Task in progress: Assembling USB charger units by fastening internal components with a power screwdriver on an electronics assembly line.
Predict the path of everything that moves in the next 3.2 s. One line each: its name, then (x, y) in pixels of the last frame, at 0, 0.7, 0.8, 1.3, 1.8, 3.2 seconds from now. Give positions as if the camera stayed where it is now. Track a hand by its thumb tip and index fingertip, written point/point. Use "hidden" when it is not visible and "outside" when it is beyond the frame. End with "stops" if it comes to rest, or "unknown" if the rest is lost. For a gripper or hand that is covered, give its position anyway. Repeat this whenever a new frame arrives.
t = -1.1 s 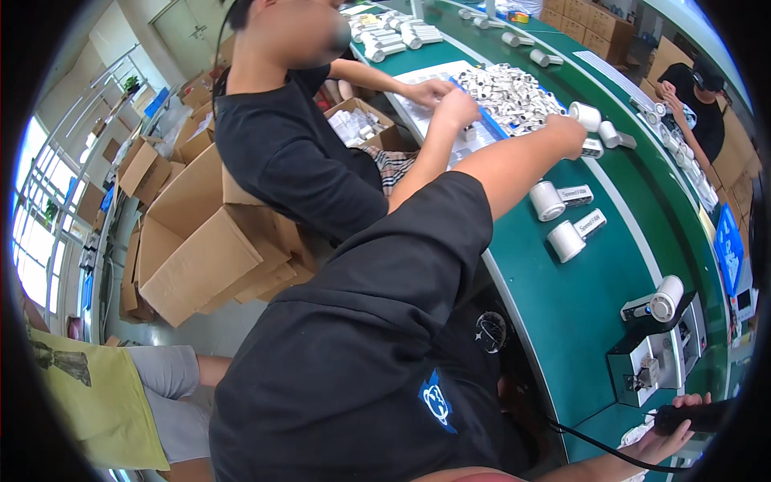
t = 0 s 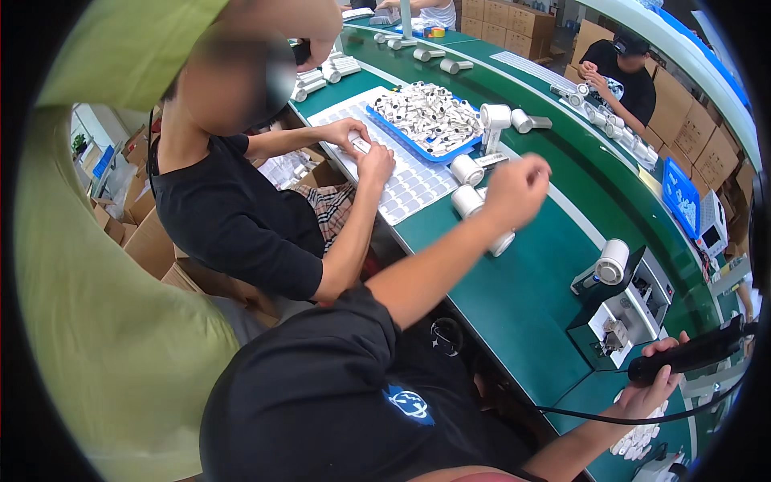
black electric screwdriver: (687, 355) (687, 357) (687, 356) (690, 342) (695, 334) (688, 332)
left hand: (545, 180)/(544, 176) (538, 278)/(541, 275) (539, 279)/(542, 276) (545, 262)/(550, 261) (584, 228)/(586, 227) (569, 242)/(573, 237)
right hand: (668, 369)/(682, 332) (664, 366)/(681, 336) (661, 365)/(679, 337) (632, 357)/(658, 339) (633, 359)/(651, 343) (630, 341)/(629, 335)

